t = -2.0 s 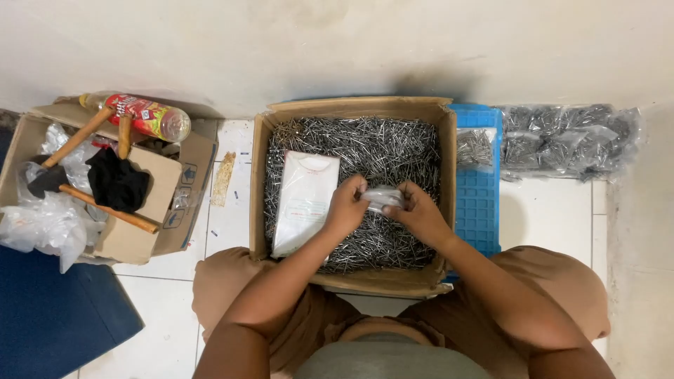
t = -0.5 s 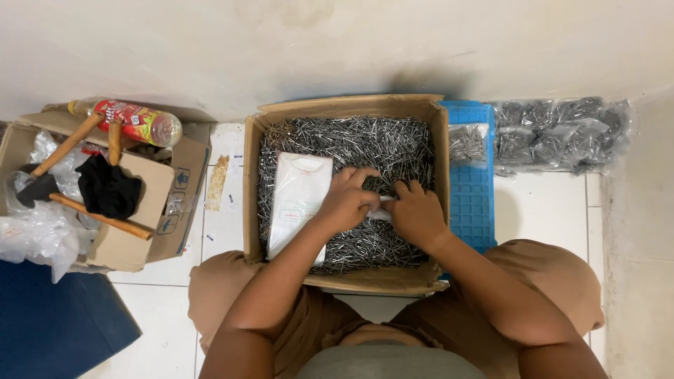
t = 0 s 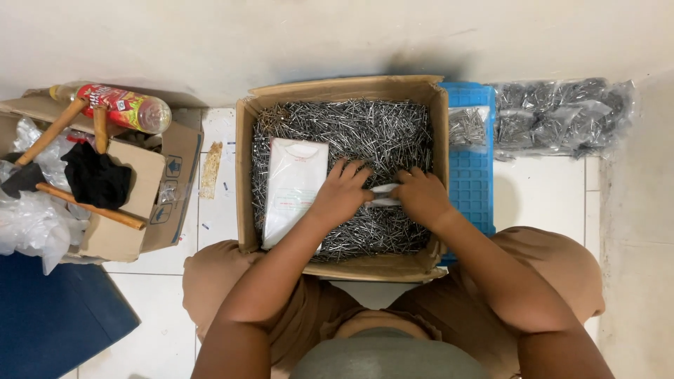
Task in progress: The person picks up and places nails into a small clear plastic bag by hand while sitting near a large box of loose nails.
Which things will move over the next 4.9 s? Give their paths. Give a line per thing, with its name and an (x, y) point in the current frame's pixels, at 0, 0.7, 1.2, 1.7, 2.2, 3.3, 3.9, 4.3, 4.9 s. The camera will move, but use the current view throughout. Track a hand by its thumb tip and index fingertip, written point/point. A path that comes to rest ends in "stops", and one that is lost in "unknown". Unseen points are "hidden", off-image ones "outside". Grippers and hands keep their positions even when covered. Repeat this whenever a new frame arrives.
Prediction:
small clear plastic bag: (384, 195) (373, 207) (372, 206) (378, 199) (379, 198) (382, 193) (379, 195) (376, 193) (382, 195)
left hand: (371, 201)/(368, 197) (358, 198)/(351, 187) (358, 200)/(351, 192) (363, 198)/(360, 190) (367, 194)/(368, 187) stops
right hand: (408, 196)/(396, 199) (393, 224)/(392, 211) (400, 213)/(393, 209) (392, 193)/(390, 186) (396, 199)/(383, 191) (404, 221)/(392, 215) (402, 209)/(397, 206) (403, 201)/(392, 196) (420, 217)/(413, 204)

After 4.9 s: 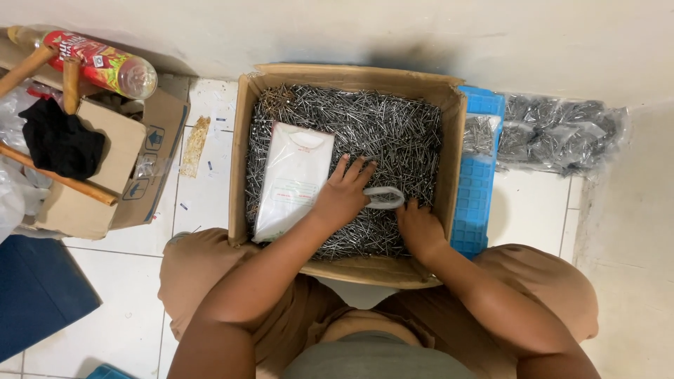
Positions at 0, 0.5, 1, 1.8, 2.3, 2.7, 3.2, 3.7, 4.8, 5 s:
right hand: (415, 221)/(409, 207) (415, 221)/(410, 221) (400, 225)/(397, 214) (393, 226)/(385, 215) (391, 222)/(381, 217) (396, 194)/(388, 190) (395, 220)/(388, 215) (405, 228)/(398, 225) (399, 235)/(395, 224) (396, 235)/(394, 227)

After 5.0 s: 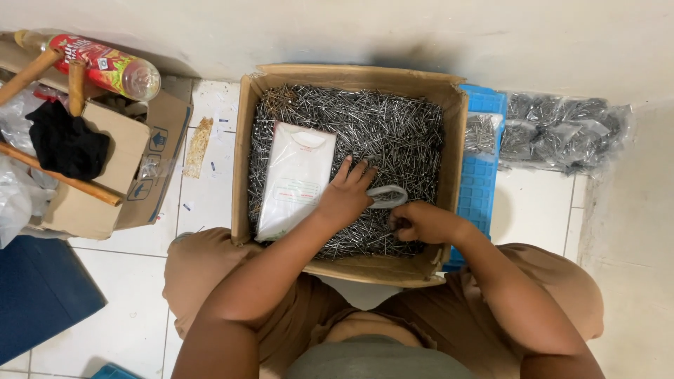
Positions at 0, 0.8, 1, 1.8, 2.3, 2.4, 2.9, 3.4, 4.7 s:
small bunch of nails: (398, 223) (396, 194) (398, 193) hidden hidden hidden hidden hidden hidden
right hand: (397, 236)/(395, 228) (393, 199)/(391, 191) (394, 199)/(391, 193) (400, 196)/(397, 191) (401, 235)/(397, 228) (401, 235)/(397, 227) (401, 233)/(399, 231) (406, 216)/(401, 213) (401, 202)/(398, 198)

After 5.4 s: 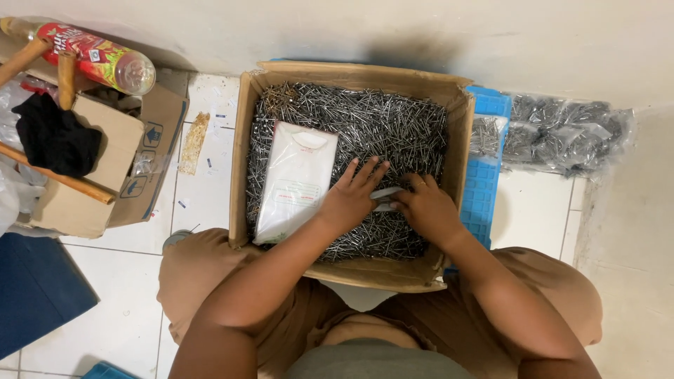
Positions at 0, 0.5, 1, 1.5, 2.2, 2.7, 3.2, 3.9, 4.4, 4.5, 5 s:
small clear plastic bag: (385, 199) (389, 202) (394, 211) (393, 210) (388, 210) (392, 209) stops
small bunch of nails: hidden hidden hidden hidden hidden hidden hidden (394, 233) (410, 205) (409, 203) (409, 197)
right hand: (397, 204)/(398, 198) (402, 214)/(398, 195) (408, 239)/(410, 239) (405, 237)/(405, 243) (401, 215)/(399, 210) (412, 215)/(406, 213) (396, 240)/(384, 231) (396, 240)/(394, 233) (411, 211)/(408, 203) (408, 210)/(406, 201) (407, 204)/(405, 196)

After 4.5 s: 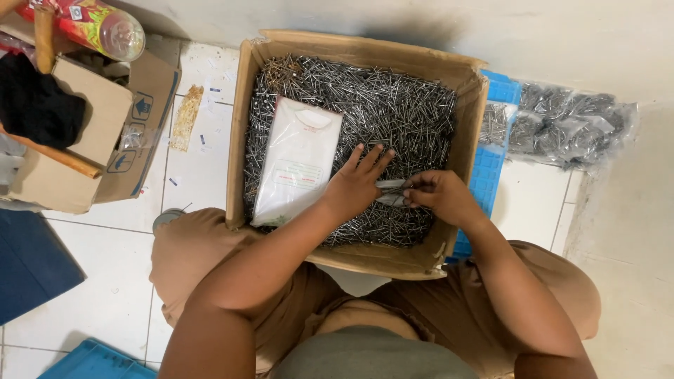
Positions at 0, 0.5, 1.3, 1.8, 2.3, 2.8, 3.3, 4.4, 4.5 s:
right hand: (409, 196)/(408, 187) (409, 190)/(407, 182) (412, 199)/(409, 183) (409, 227)/(405, 223) (406, 226)/(407, 229) (408, 214)/(405, 209) (410, 199)/(408, 194) stops

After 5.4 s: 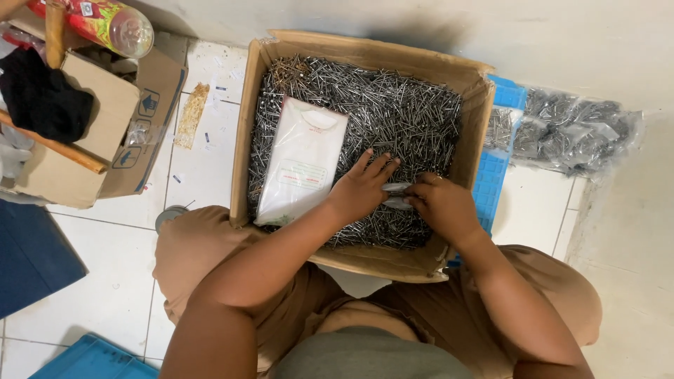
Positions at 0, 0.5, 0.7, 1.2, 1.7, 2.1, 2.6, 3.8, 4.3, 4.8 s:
right hand: (410, 202)/(411, 197) (391, 242)/(396, 235) (390, 237)/(395, 235) (400, 235)/(401, 231) (418, 204)/(416, 199) (405, 225)/(408, 221) (400, 231)/(401, 232) (412, 199)/(413, 190) (412, 201)/(411, 195) (413, 203)/(415, 196)

